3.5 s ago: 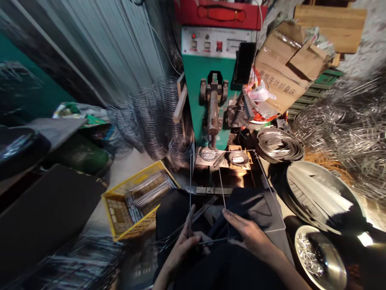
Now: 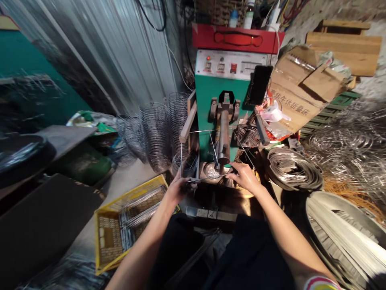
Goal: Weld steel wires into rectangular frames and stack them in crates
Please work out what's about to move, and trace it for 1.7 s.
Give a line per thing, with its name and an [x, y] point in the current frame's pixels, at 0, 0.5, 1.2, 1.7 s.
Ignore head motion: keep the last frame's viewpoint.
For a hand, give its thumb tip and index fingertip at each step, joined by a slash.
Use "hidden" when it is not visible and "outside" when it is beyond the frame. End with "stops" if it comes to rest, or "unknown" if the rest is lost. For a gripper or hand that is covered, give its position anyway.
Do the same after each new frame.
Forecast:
rectangular steel wire frame with crossbar: [216, 155] [215, 153] [218, 179] [225, 240]
right hand: [227, 175]/[226, 164] [226, 174]/[226, 163] [258, 193]/[254, 193] [279, 262]/[273, 260]

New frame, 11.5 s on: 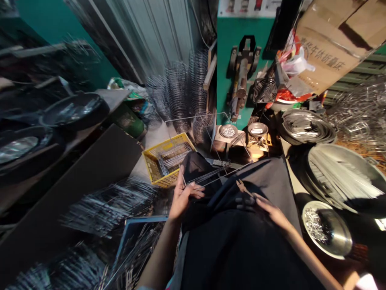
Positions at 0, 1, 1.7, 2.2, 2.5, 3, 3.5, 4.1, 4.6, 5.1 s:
rectangular steel wire frame with crossbar: [213, 147] [228, 153] [227, 156] [226, 155] [224, 152] [223, 150] stops
metal pliers: [247, 193] [245, 193] [248, 194] [246, 192] [241, 186] [239, 183] [237, 182] [239, 185] stops
left hand: [195, 182]/[182, 169] [210, 187]/[198, 174] [225, 197]/[224, 199] [222, 197]/[225, 198] [220, 194]/[223, 196] [218, 192]/[222, 192] [217, 190]/[220, 190] [214, 192]/[218, 192] [215, 192]/[219, 192] [216, 188]/[220, 189]
right hand: [256, 198]/[249, 198] [253, 193]/[242, 199] [254, 196]/[247, 203] [251, 195]/[248, 201] [244, 192]/[240, 197] [241, 191]/[239, 197] [241, 188]/[237, 193] [239, 190]/[238, 196] [239, 195]/[240, 199] [241, 191]/[239, 196]

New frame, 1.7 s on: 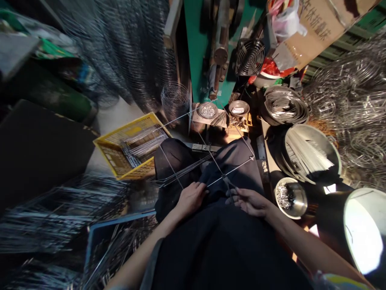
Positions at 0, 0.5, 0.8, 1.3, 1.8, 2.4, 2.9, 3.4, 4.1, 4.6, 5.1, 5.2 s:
rectangular steel wire frame with crossbar: [206, 145] [205, 143] [202, 140] [201, 137] [202, 136] [199, 140] stops
metal pliers: [230, 186] [228, 184] [223, 179] [221, 177] [217, 176] [220, 179] [223, 181] [221, 181] [219, 183] [221, 181] [219, 183] [216, 181]
left hand: [206, 190]/[205, 191] [202, 189]/[206, 189] [200, 187]/[204, 187] [198, 185]/[202, 183] [197, 183]/[200, 182] [194, 185]/[198, 184] [194, 186]/[199, 185] [196, 181]/[200, 181] [195, 181]/[198, 182] [193, 183]/[197, 183] stops
right hand: [235, 188]/[229, 195] [232, 187]/[229, 192] [226, 187]/[221, 190] [223, 187]/[220, 191] [222, 184]/[218, 187] [220, 186]/[219, 190] [221, 191]/[221, 193] [222, 188]/[220, 190] [223, 188]/[220, 191] [222, 187]/[218, 191] [223, 186]/[219, 190] [227, 185]/[221, 189]

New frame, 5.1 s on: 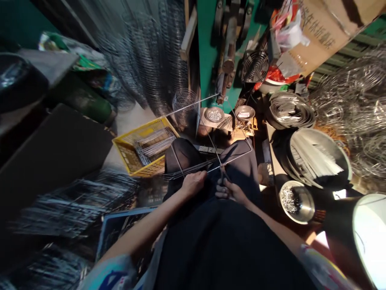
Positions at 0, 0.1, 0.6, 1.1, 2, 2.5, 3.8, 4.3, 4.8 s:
rectangular steel wire frame with crossbar: [209, 137] [208, 135] [211, 136] [211, 137] [212, 137] [210, 135] [215, 142] stops
metal pliers: [224, 176] [222, 174] [228, 175] [232, 175] [232, 176] [230, 176] [241, 182] [244, 181] [240, 182]
left hand: [201, 175]/[203, 176] [199, 175]/[201, 176] [202, 173]/[201, 175] [203, 175]/[203, 177] [198, 177]/[197, 180] [191, 174]/[184, 166] [200, 181]/[194, 177] [200, 182]/[194, 179] [199, 181]/[193, 176]
right hand: [229, 178]/[224, 183] [232, 178]/[226, 182] [231, 178]/[225, 182] [235, 179]/[228, 182] [235, 176]/[228, 181] [234, 176]/[228, 181] [246, 182]/[238, 184] [247, 181]/[241, 183] [247, 187]/[240, 187]

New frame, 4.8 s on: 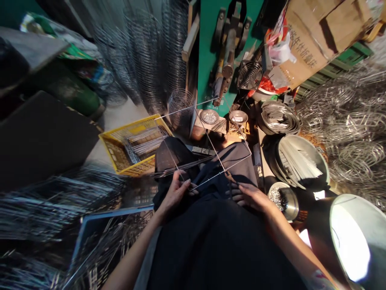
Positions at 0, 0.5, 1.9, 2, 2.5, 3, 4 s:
rectangular steel wire frame with crossbar: [210, 141] [209, 140] [201, 132] [203, 124] [200, 88] [202, 82] [198, 82]
metal pliers: [232, 181] [242, 173] [245, 165] [245, 164] [244, 163] [242, 157] [238, 158]
left hand: [193, 180]/[187, 175] [192, 179]/[186, 174] [183, 160]/[175, 147] [185, 151]/[176, 137] [186, 112]/[178, 102] [188, 104]/[181, 95] [187, 101]/[180, 94]
right hand: [239, 186]/[232, 187] [243, 177]/[238, 178] [247, 168]/[241, 171] [245, 168]/[240, 171] [245, 166]/[240, 171] [244, 162]/[236, 167] [241, 162]/[234, 167]

